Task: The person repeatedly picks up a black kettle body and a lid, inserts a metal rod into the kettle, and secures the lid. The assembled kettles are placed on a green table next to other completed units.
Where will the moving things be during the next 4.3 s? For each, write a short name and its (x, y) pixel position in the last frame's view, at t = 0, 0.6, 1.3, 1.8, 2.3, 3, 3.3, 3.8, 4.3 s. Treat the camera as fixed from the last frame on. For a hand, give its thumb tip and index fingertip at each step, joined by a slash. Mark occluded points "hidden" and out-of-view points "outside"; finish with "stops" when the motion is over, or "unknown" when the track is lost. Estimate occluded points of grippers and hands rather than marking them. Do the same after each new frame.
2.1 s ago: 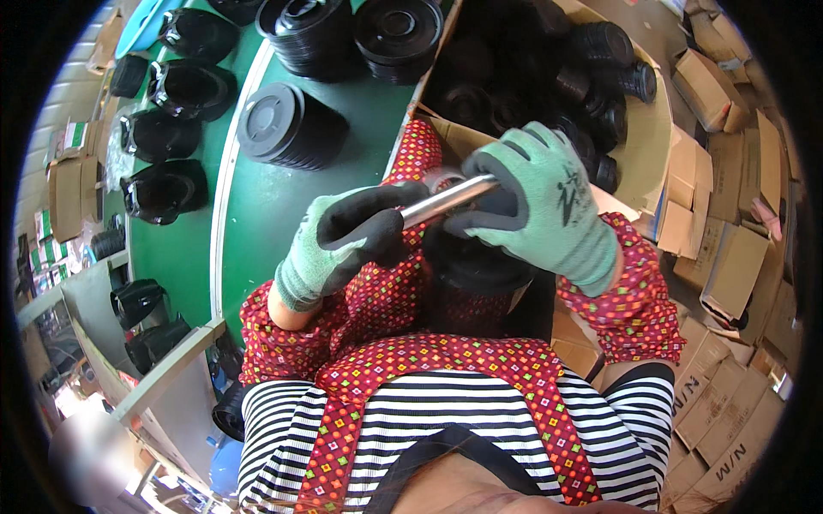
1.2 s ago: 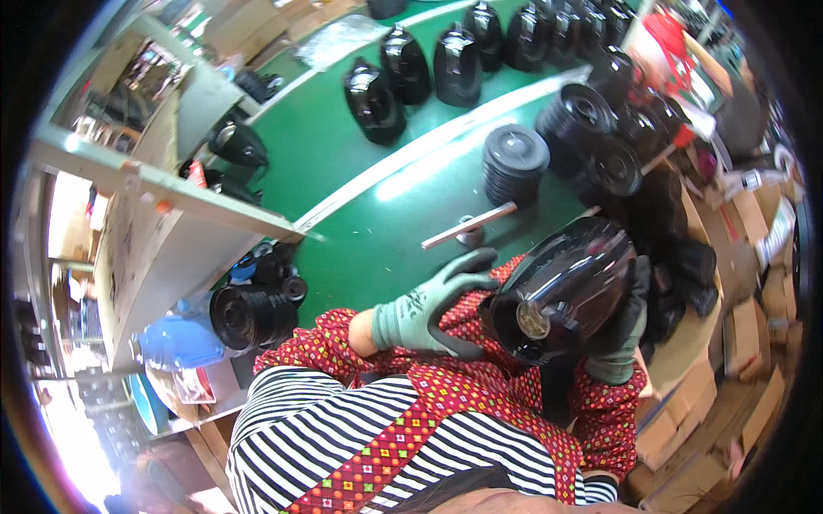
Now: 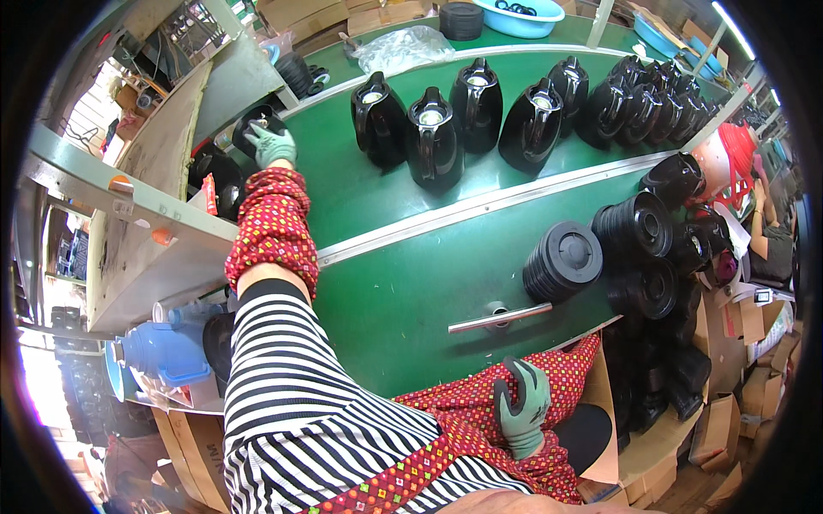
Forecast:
black kettle: (260, 132) (297, 163) (544, 383) (517, 401) (449, 340) (514, 406) (547, 416) (566, 444) (562, 460)
round black lid: (572, 252) (572, 252) (572, 252) (572, 252) (558, 246) (579, 431) (598, 438) (596, 459) (591, 467)
left hand: (281, 131)/(246, 127) (302, 163)/(276, 152) (465, 396)/(500, 374) (490, 396)/(513, 327) (465, 383)/(482, 317) (485, 421)/(506, 371) (513, 394)/(514, 361) (531, 422)/(546, 378) (538, 420)/(550, 400)
right hand: (497, 384)/(508, 362) (494, 379)/(502, 356) (559, 388)/(542, 352) (580, 432)/(554, 385) (523, 255)/(554, 209) (550, 470)/(601, 395) (606, 437)/(607, 391) (621, 431)/(591, 400) (610, 435)/(596, 403)

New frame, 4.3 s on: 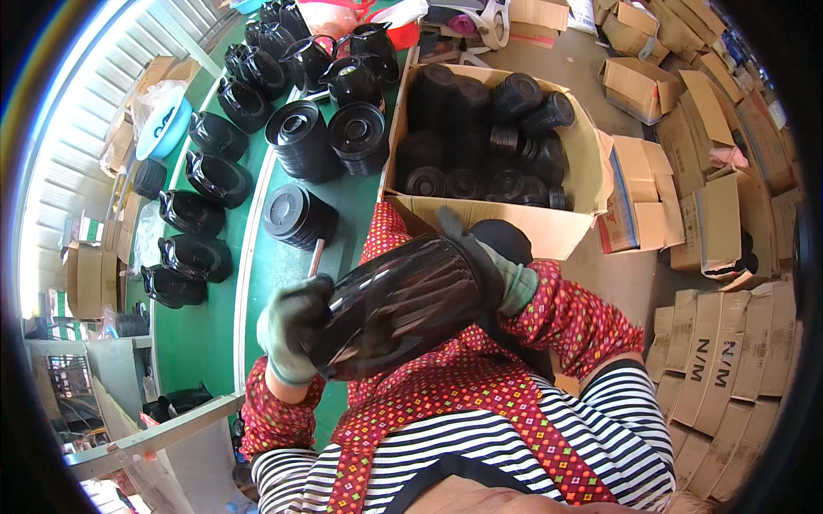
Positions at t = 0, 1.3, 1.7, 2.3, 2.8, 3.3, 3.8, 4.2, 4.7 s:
metal T-handle wrench: (315, 261) (315, 261) (315, 261) (315, 261) (315, 261) (315, 261) (315, 261) (334, 264) (416, 231)
black kettle: (401, 306) (382, 295) (388, 277) (401, 275) (426, 278) (411, 277) (456, 302) (437, 305) (456, 291)
round black lid: (478, 267) (441, 274) (436, 255) hidden hidden hidden (471, 259) (430, 276) (457, 276)
left hand: (345, 310)/(317, 295) (377, 285)/(390, 262) (339, 267)/(322, 242) (401, 336)/(400, 271) (422, 332)/(431, 282) (429, 326)/(370, 236) (323, 319)/(289, 278) (324, 299)/(317, 272) (420, 254)/(431, 208)
right hand: (437, 236)/(406, 236) (443, 334)/(406, 252) (448, 261)/(437, 221) (453, 307)/(406, 272) (466, 314)/(432, 281) (462, 209)/(459, 186) (460, 257)/(457, 247) (454, 274)/(448, 266) (420, 231)/(403, 214)

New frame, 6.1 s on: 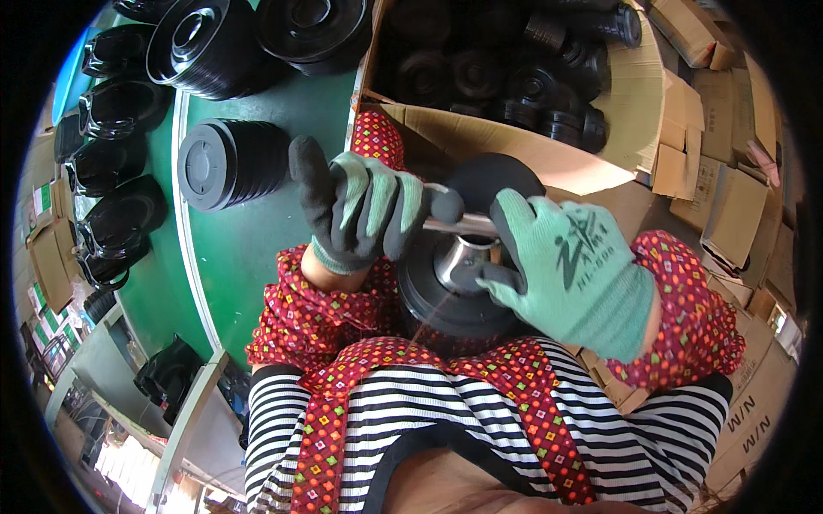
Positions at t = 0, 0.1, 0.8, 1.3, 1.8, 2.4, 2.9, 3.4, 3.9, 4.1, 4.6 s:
metal T-handle wrench: (465, 231) (460, 224) (283, 228) (278, 234) (273, 239) stops
black kettle: (457, 298) (456, 291) (457, 294) (277, 284) (159, 272) (145, 284) stops
round black lid: (457, 280) (457, 266) (473, 242) hidden hidden hidden hidden hidden hidden hidden hidden
black kettle: outside outside outside outside outside outside outside (386, 286) (347, 349) (349, 346) (318, 352)
left hand: (290, 150)/(342, 234) (322, 159)/(376, 206) (274, 259)/(280, 245) (296, 370)/(262, 341) (159, 290)/(163, 284) (180, 313)/(165, 323) (326, 186)/(248, 117) (414, 334)/(252, 247) (373, 365)/(343, 344) (388, 364)/(360, 347) (366, 370)/(320, 353)
right hand: (493, 280)/(511, 222) (486, 265)/(503, 206) (479, 288)/(493, 229) (308, 198)/(285, 199) (303, 131)/(293, 101) outside unknown

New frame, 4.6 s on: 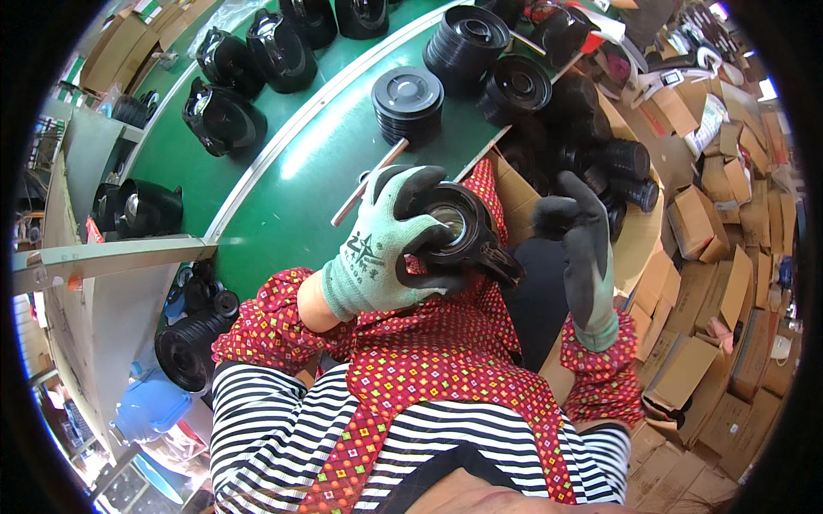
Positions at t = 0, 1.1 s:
black kettle: (453, 229) (504, 258)
left hand: (450, 284)/(456, 229) (445, 243)/(436, 183)
right hand: (574, 241)/(564, 185) (567, 270)/(571, 236)

